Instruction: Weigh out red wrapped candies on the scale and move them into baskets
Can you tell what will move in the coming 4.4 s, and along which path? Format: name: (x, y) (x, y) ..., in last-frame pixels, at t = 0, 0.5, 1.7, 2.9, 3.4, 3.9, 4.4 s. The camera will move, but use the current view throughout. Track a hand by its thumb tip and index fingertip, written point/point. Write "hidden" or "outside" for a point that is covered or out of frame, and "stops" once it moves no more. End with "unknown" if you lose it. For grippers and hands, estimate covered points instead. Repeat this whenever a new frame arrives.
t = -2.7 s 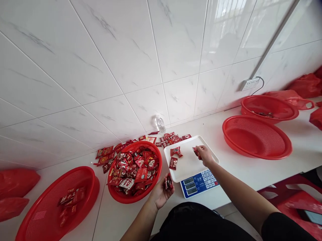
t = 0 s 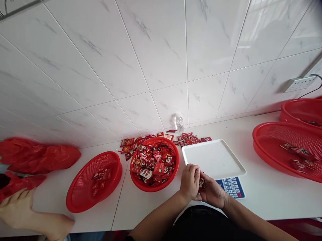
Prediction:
handful of dark red wrapped candies: (201, 182) (206, 173) (214, 164) stops
left hand: (200, 171)/(202, 169) (175, 162)/(174, 156) (168, 160)/(168, 156) (170, 169)/(168, 162) (172, 163)/(170, 155) (169, 162)/(169, 162) (170, 161)/(170, 160)
right hand: (199, 173)/(194, 177) (206, 175)/(203, 168) (217, 171)/(215, 168) (203, 176)/(199, 170) (214, 177)/(208, 173) stops

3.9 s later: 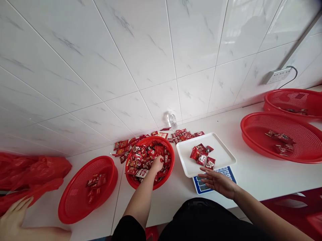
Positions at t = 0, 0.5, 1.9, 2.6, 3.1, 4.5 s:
large red candy packet: hidden hidden (185, 167) (185, 183) (211, 184) (243, 177)
bunch of red wrapped candies: hidden hidden hidden (194, 152) (194, 152) (196, 145)
left hand: (165, 161)/(164, 160) (165, 159)/(165, 159) (181, 170)/(179, 164) (189, 165)/(193, 167) (219, 176)/(216, 167) (202, 146)/(199, 144)
right hand: (206, 172)/(202, 168) (207, 172)/(203, 169) (208, 165)/(205, 156) (200, 167)/(198, 163) (209, 168)/(200, 176) (240, 172)/(233, 165)

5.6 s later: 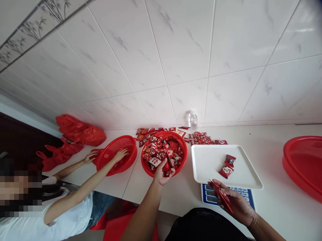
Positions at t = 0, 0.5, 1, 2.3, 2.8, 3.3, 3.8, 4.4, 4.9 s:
large red candy packet: (223, 197) (206, 193) (209, 191) (229, 193) (214, 196) (214, 183) (211, 165) stops
bunch of red wrapped candies: (168, 165) (127, 156) (123, 153) (123, 153) hidden hidden hidden hidden hidden
pair of red wrapped candies: (228, 166) (228, 166) (228, 166) (180, 161) (128, 153) (123, 154) stops
left hand: (167, 159)/(169, 159) (124, 152)/(125, 151) (137, 142)/(136, 141) (183, 153)/(182, 156) (126, 151)/(129, 148) (166, 158)/(166, 151) (172, 158)/(174, 158) (200, 167)/(203, 159) (178, 157)/(179, 150)
right hand: (221, 190)/(215, 180) (204, 187)/(200, 178) (208, 185)/(206, 177) (228, 186)/(222, 178) (213, 188)/(208, 179) (216, 177)/(212, 171) (223, 171)/(222, 163) (225, 175)/(220, 169) (218, 180)/(214, 174)

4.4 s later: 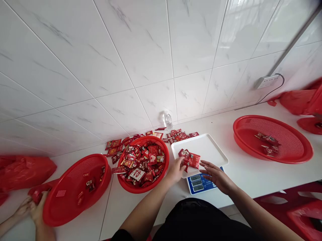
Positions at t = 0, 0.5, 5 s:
left hand: (184, 166)/(185, 157) (161, 164)/(161, 155) (163, 163)/(161, 158)
right hand: (206, 166)/(201, 161) (202, 172)/(197, 168) unknown

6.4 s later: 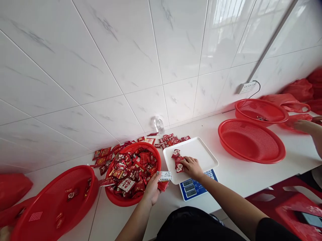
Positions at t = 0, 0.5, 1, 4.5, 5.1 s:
large red candy packet: (183, 163) (215, 152) hidden hidden hidden
silver and red candy packets: (164, 179) (169, 179) (169, 183) (183, 166) (183, 166)
left hand: (162, 172)/(163, 172) (167, 173)/(168, 174) (168, 176)/(169, 177) (157, 170)/(155, 169) (154, 162)/(153, 159)
right hand: (183, 167)/(179, 161) (213, 147)/(213, 146) (199, 145)/(201, 138) (187, 179)/(184, 174) (192, 178)/(188, 174)

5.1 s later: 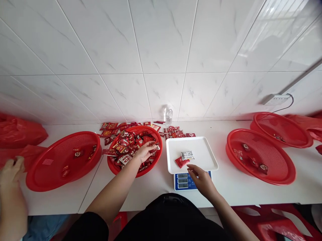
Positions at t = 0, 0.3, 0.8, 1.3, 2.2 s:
red and orange wrapped candies: (154, 147) (177, 156) stops
left hand: (156, 147)/(155, 143) (177, 156)/(176, 151) (164, 157)/(165, 152) (155, 159)/(155, 154) (160, 146)/(159, 148)

